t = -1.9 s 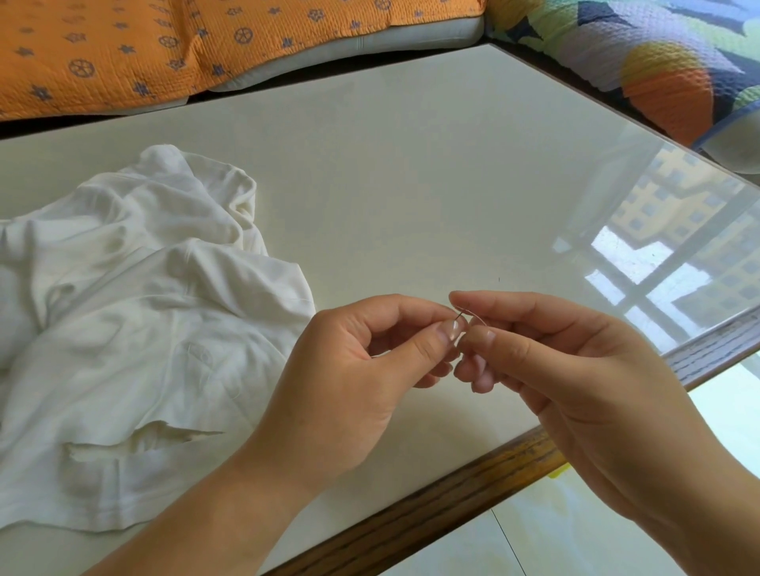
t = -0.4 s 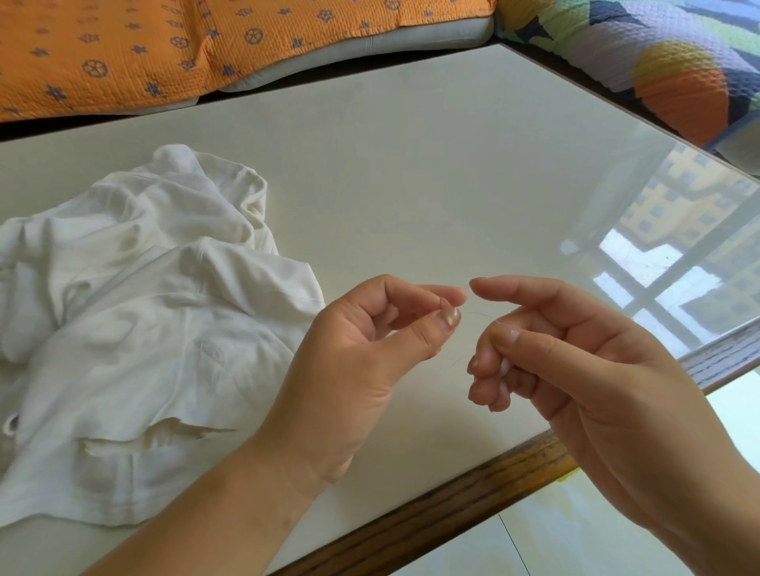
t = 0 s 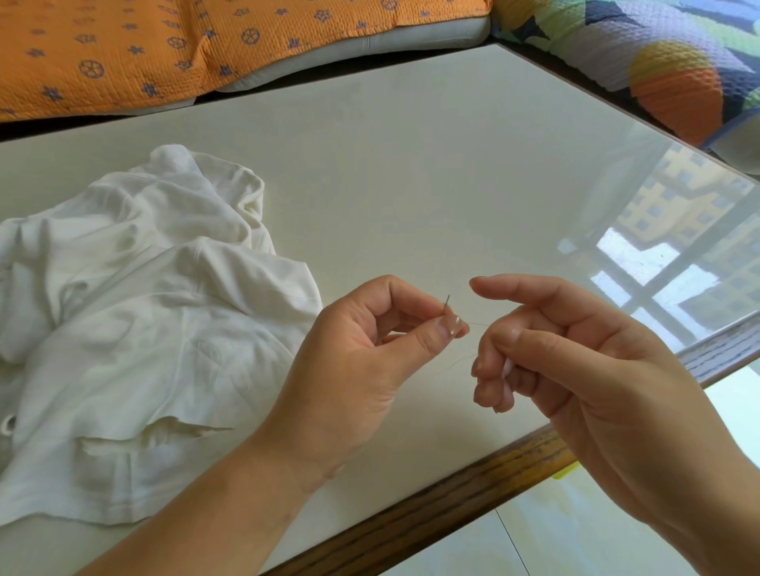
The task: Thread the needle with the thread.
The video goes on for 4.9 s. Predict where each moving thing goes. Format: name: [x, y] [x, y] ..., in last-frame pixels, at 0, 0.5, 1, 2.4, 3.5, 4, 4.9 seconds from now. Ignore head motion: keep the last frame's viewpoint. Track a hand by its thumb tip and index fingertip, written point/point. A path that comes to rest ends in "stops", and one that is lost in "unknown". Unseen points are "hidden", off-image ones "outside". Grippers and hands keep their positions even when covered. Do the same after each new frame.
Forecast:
sewing needle: [445, 306] [439, 300] [435, 296] [457, 313] hidden [481, 342] [472, 336]
thin white thread: [480, 325] [462, 328] [467, 316] [486, 318] [524, 384] [510, 338] [507, 332]
left hand: [461, 325]/[460, 314] [454, 323]/[450, 314] [444, 320]/[439, 312] [480, 339]/[472, 329] [530, 402]/[522, 385] [497, 382]/[498, 364] [489, 369]/[486, 352]
right hand: [507, 346]/[473, 300] [481, 352]/[459, 323] [487, 331]/[465, 324] [515, 332]/[492, 337] [535, 313]/[517, 319] [542, 294]/[530, 293] [561, 282]/[551, 282]

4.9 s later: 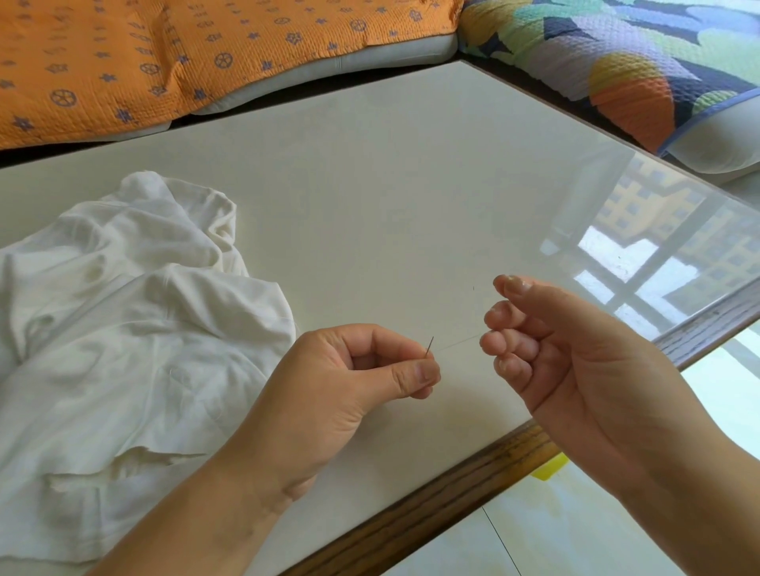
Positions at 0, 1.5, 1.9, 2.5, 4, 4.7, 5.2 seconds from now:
thin white thread: [461, 342] hidden hidden hidden [433, 330] stops

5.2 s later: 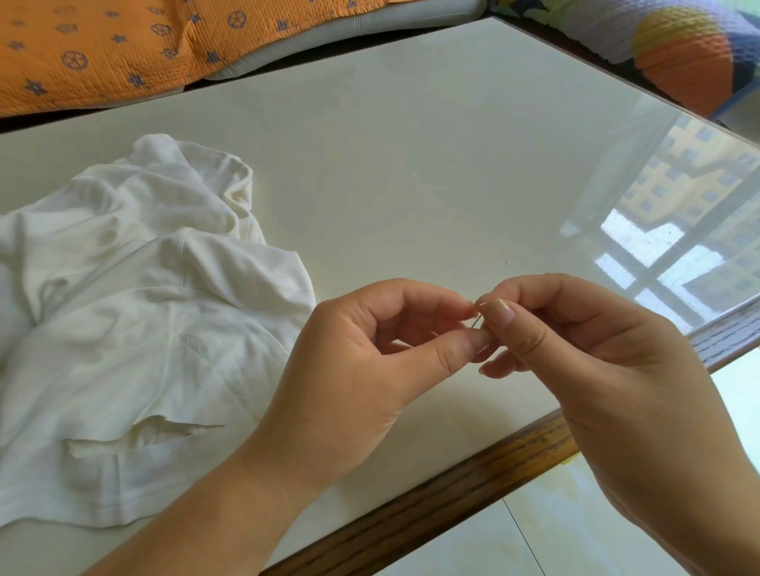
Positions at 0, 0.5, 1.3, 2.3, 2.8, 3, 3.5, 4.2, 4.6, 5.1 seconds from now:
sewing needle: [476, 321] [476, 316] [478, 317] [460, 285] [477, 301] [474, 305] [464, 299] [468, 301] stops
thin white thread: [480, 305] [479, 298] [484, 298] [475, 308] [479, 319] [478, 320] [474, 320] [482, 299] stops
left hand: [505, 342]/[492, 316] [477, 338]/[492, 318] [483, 340]/[488, 327] [474, 335]/[473, 308] [476, 329]/[493, 308] [474, 329]/[489, 313] [473, 321]/[484, 306] [476, 342]/[492, 315] [476, 341]/[498, 316] [485, 337]/[506, 320]
right hand: [492, 317]/[469, 321] [498, 335]/[469, 311] [504, 332]/[470, 314] [510, 337]/[471, 338] [495, 345]/[466, 355] [495, 342]/[467, 357] [461, 367]/[462, 351] [487, 321]/[485, 323] [488, 317]/[486, 318] [481, 316]/[483, 316]

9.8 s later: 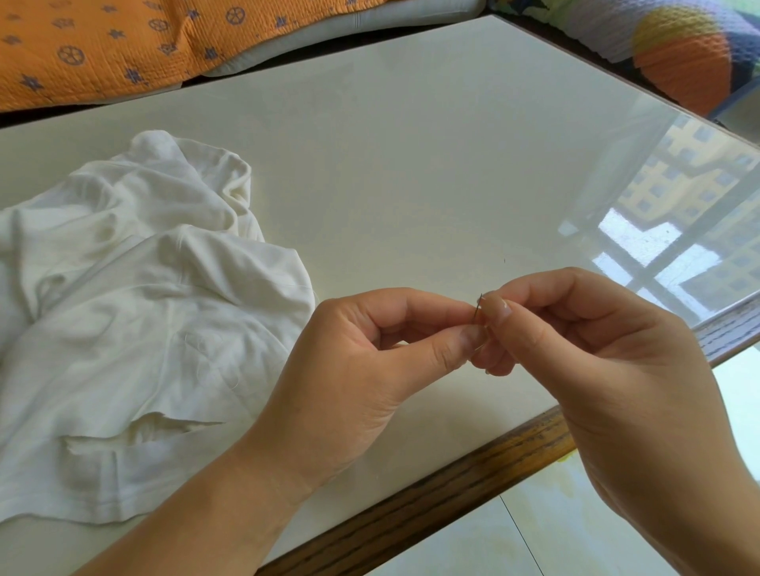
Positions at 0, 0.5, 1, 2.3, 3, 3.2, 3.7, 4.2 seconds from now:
sewing needle: [477, 309] [478, 310] [478, 312] [479, 317] [479, 313] [476, 309] [467, 299] [459, 289]
thin white thread: [481, 298] [480, 299] [481, 297] [483, 301] [482, 312] [482, 310] [491, 309] [473, 313]
left hand: [482, 341]/[501, 324] [482, 341]/[501, 322] [481, 344]/[503, 320] [486, 343]/[503, 323] [488, 343]/[505, 333] [486, 342]/[505, 333] [503, 350]/[499, 337] [477, 323]/[485, 284]
right hand: [495, 322]/[477, 324] [494, 322]/[477, 324] [498, 321]/[475, 318] [499, 341]/[476, 318] [476, 344]/[475, 320] [484, 337]/[481, 331] [505, 324]/[492, 333] [501, 337]/[460, 344]

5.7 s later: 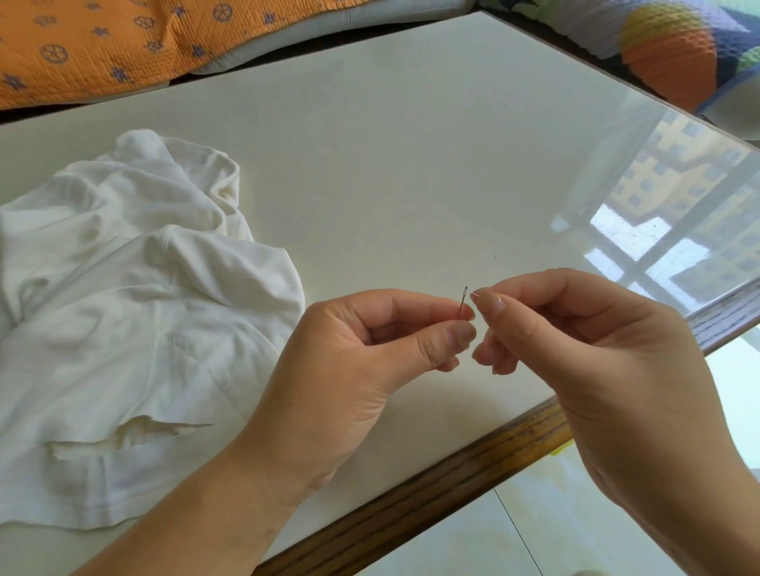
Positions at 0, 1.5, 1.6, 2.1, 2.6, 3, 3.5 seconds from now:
right hand: [489, 315]/[471, 314] [471, 319]/[470, 327] [469, 318]/[468, 327] [470, 315]/[460, 323] [488, 321]/[468, 320] [488, 323]/[476, 324] [467, 321]/[467, 326]

